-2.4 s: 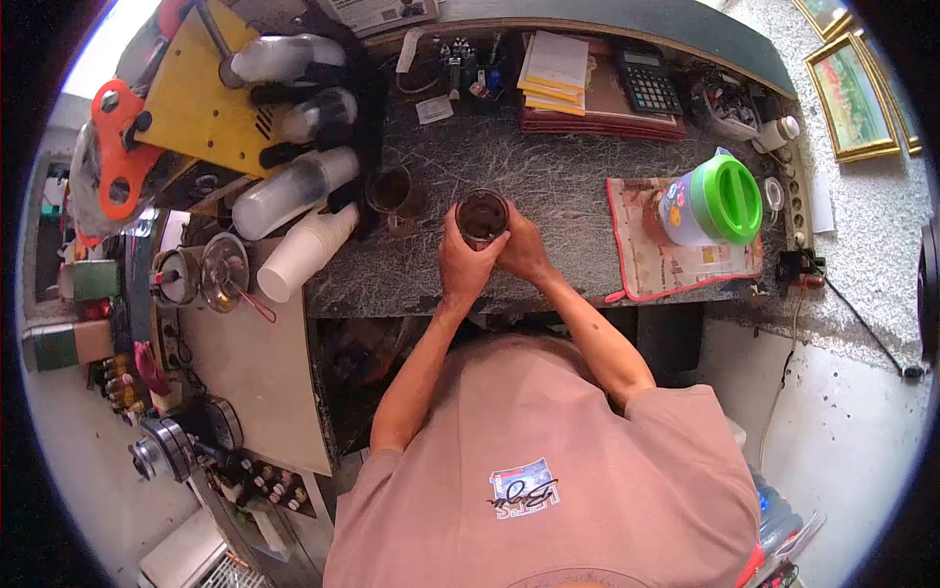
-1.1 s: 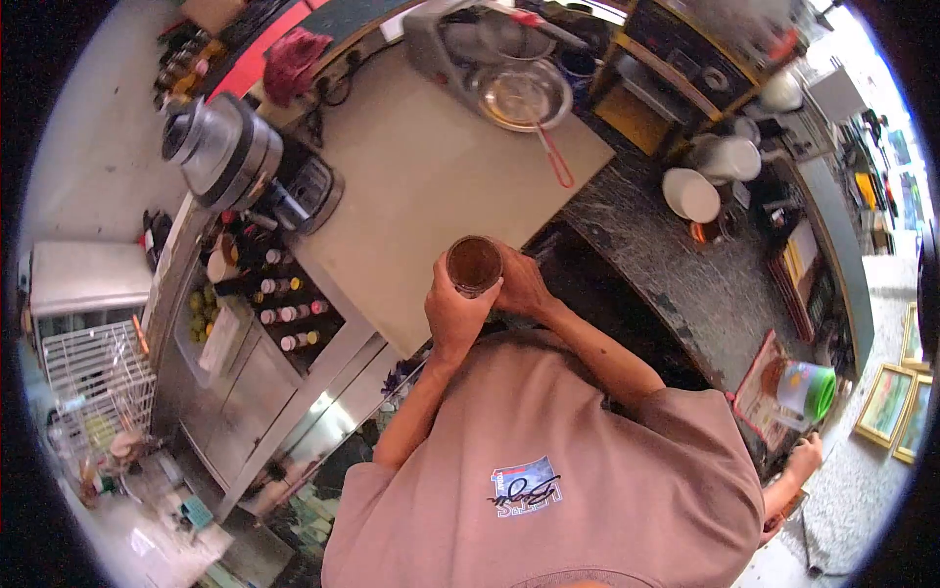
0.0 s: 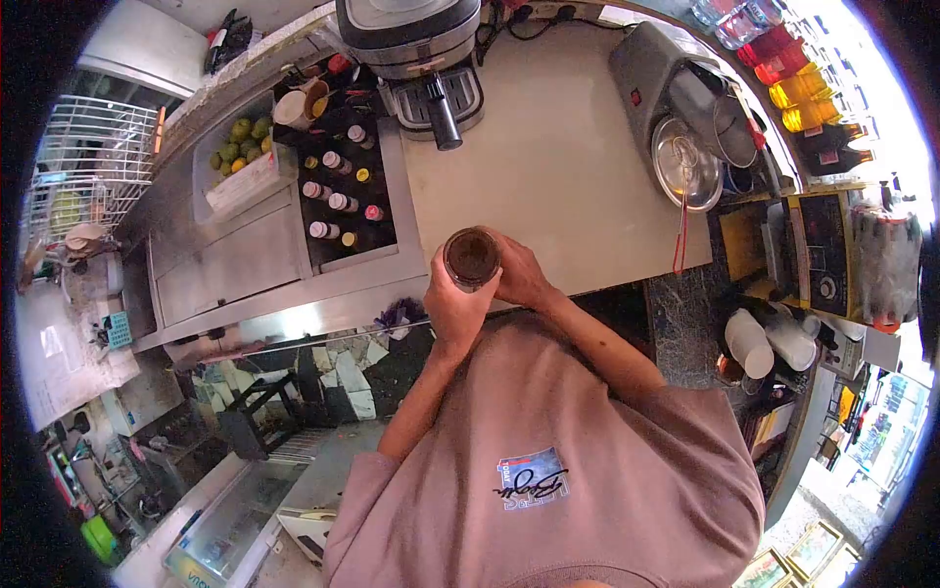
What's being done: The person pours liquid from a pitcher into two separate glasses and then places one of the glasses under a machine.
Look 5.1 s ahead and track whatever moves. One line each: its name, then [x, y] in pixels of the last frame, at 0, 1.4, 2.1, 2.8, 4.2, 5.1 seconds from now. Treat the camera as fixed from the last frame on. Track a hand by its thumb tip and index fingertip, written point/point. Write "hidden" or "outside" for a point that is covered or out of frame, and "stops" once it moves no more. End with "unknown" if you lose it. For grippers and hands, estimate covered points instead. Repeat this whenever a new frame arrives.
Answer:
glass mug of tea: [472, 257] [441, 179] [438, 169] stops
glass mug of tea: [730, 367] [730, 367] [730, 367] [730, 367] [733, 372] [607, 337]
left hand: [498, 270]/[450, 241] [457, 196]/[431, 152] [453, 202]/[428, 164] [466, 260]/[448, 241] [731, 399]/[746, 358] [606, 372]/[606, 316]
right hand: [472, 276]/[474, 228] [449, 205]/[458, 162] [443, 195]/[460, 156] [519, 245]/[530, 217] [724, 375]/[746, 365] [599, 350]/[630, 315]

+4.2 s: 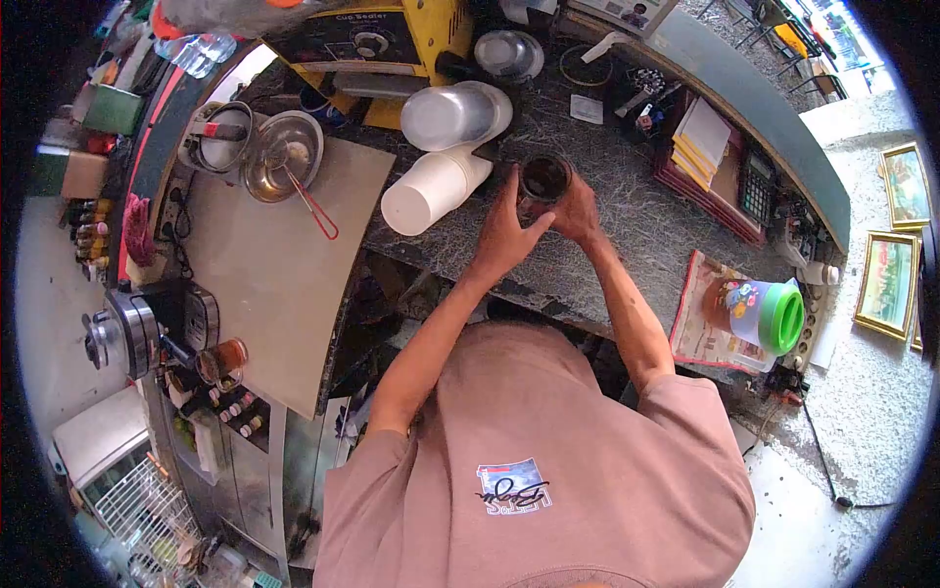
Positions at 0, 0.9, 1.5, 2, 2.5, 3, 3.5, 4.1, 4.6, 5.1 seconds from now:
glass mug of tea: [542, 185] [305, 362] [258, 404] [261, 416] [264, 415] [276, 409] [281, 406] [260, 387] [249, 375] [252, 373]
left hand: [554, 217]/[515, 166] [350, 373]/[315, 339] [298, 407]/[270, 394] [297, 416]/[272, 409] [301, 415]/[271, 409] [314, 412]/[280, 402] [302, 408]/[284, 398] [275, 394]/[264, 385] [258, 384]/[252, 376] [273, 393]/[262, 395]
right hand: [527, 204]/[543, 162] [352, 355]/[333, 314] [299, 392]/[275, 368] [297, 406]/[272, 385] [297, 407]/[268, 386] [299, 402]/[267, 384] [301, 401]/[274, 385] [275, 391]/[254, 372] [267, 385]/[244, 358] [273, 375]/[246, 349]

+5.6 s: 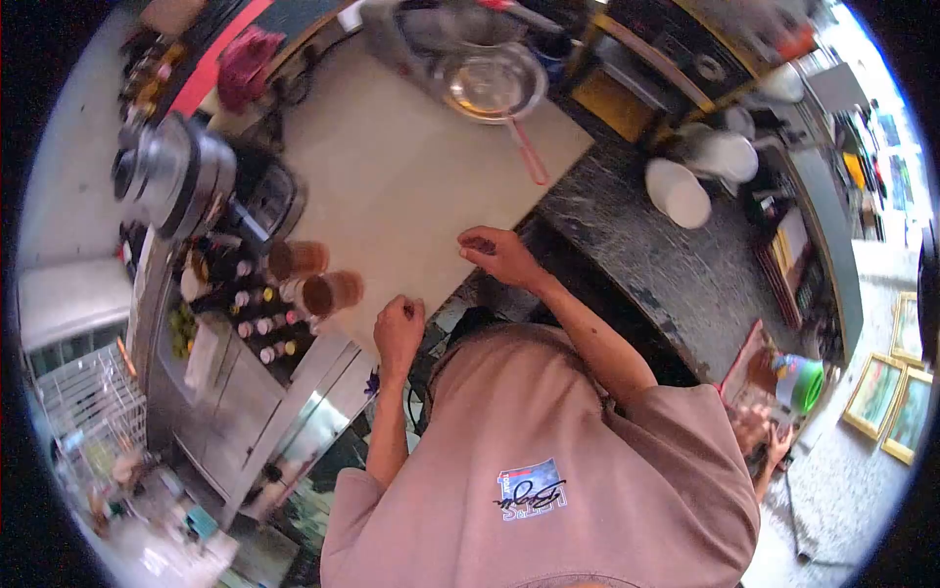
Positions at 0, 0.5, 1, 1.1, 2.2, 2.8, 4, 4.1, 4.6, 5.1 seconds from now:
clear glass mug: hidden [761, 425] [761, 425] [761, 425] [784, 450] [738, 303] [733, 283] stops
plastic pitcher with green lid: [787, 379] [787, 379] [787, 379] [787, 379] [787, 379] [787, 379] [832, 341] [829, 336] [831, 323] [830, 319]
left hand: [418, 301]/[410, 309] [623, 271]/[613, 269] [692, 316]/[686, 310] [693, 319]/[688, 313] [738, 354]/[738, 345] [750, 328]/[760, 284] [752, 376]/[786, 335] [747, 376]/[779, 332] [741, 370]/[771, 321] [737, 365]/[769, 319]
right hand: [463, 254]/[461, 239] [698, 307]/[694, 302] [776, 419]/[772, 422] [781, 421]/[778, 425] [799, 461]/[803, 474] [791, 393]/[801, 406] [798, 359]/[790, 363] [798, 354]/[790, 359] [795, 341]/[789, 349] [794, 339]/[789, 348]

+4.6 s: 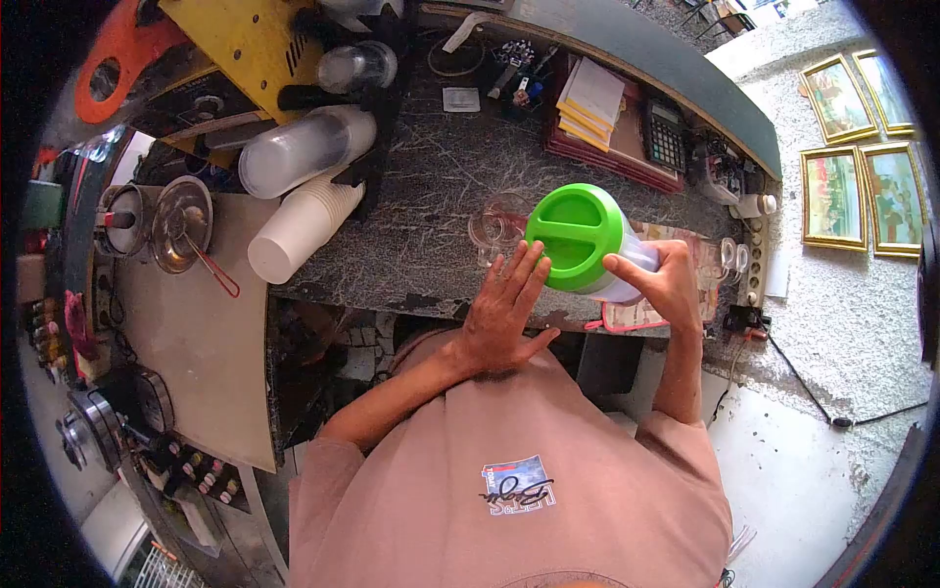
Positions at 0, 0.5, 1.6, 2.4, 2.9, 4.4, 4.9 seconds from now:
plastic pitcher with green lid: [586, 243] [584, 240] [580, 240] [581, 239] [581, 240] [690, 264] [693, 265]
left hand: [554, 332]/[545, 257] [548, 327]/[543, 255] [529, 325]/[526, 263] [530, 327]/[526, 263] [530, 327]/[528, 263] [512, 297]/[513, 270] [511, 291]/[512, 264]
right hand: [606, 260]/[617, 266] [603, 258]/[617, 264] [593, 254]/[613, 260] [594, 255]/[618, 262] [595, 256]/[617, 263] [725, 308]/[706, 305] [721, 320]/[718, 323]

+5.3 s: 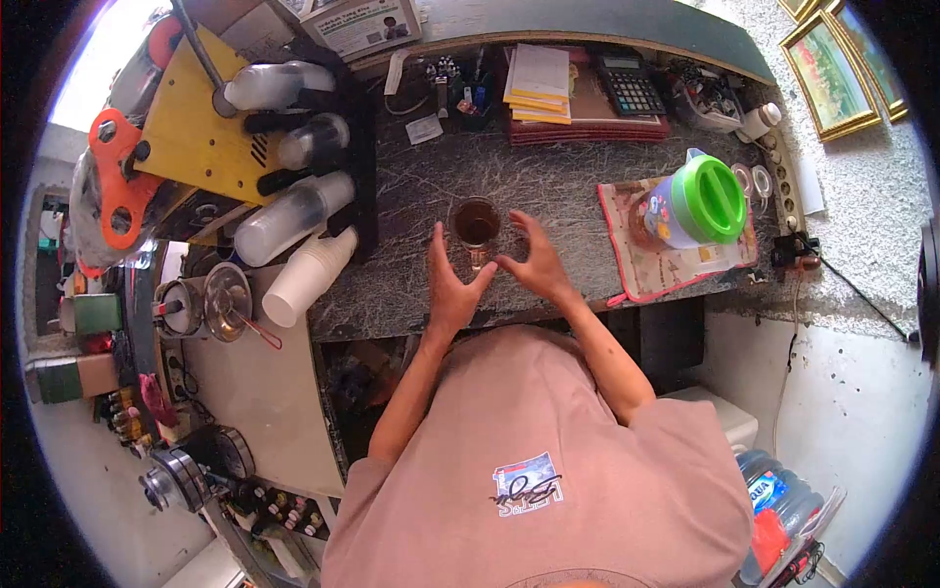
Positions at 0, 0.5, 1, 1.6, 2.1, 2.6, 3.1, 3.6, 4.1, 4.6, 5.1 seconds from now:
clear glass mug: [476, 225] [454, 227] [388, 219] stops
clear glass mug: [740, 179] [740, 179] [740, 179] [740, 179] [740, 179] [748, 164] [610, 199] [484, 252] [480, 235] stops
plastic pitcher with green lid: [693, 206] [693, 206] [693, 206] [693, 206] [693, 206] [693, 206] [693, 206] [693, 206] [693, 206] [663, 198] [557, 225]
left hand: [489, 264]/[437, 223] [476, 268]/[434, 227] [409, 250]/[376, 221] [406, 283]/[382, 268] [490, 289]/[490, 281] [493, 298]/[493, 289] [547, 279]/[517, 213] [507, 266]/[465, 223] [502, 253]/[463, 206] [499, 264]/[447, 222] [562, 333]/[523, 261]
right hand: [498, 254]/[515, 217] [449, 251]/[460, 208] [388, 243]/[400, 198] [491, 236]/[503, 197] [733, 170]/[756, 163] [730, 165]/[758, 155] [662, 197]/[654, 169] [539, 243]/[548, 231] [729, 229]/[722, 239] [710, 211]/[707, 242] [575, 224]/[602, 235]

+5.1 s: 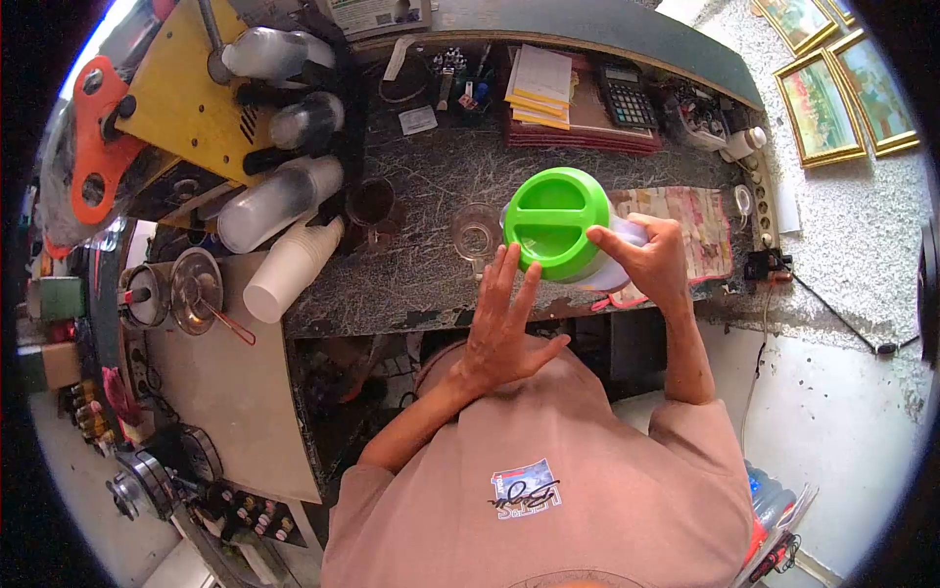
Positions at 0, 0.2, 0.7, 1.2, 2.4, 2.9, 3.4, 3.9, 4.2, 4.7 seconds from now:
plastic pitcher with green lid: [566, 229] [556, 234] [546, 230] [543, 229] [542, 224] [543, 222] [540, 222] [581, 221] [657, 222] [692, 221]
right hand: [592, 231]/[610, 242] [568, 239]/[594, 237] [547, 234]/[585, 225] [539, 234]/[582, 223] [531, 231]/[580, 220] [537, 229]/[579, 212] [542, 227]/[584, 217] [618, 226]/[627, 241] [719, 235]/[701, 240] [737, 256]/[724, 245]

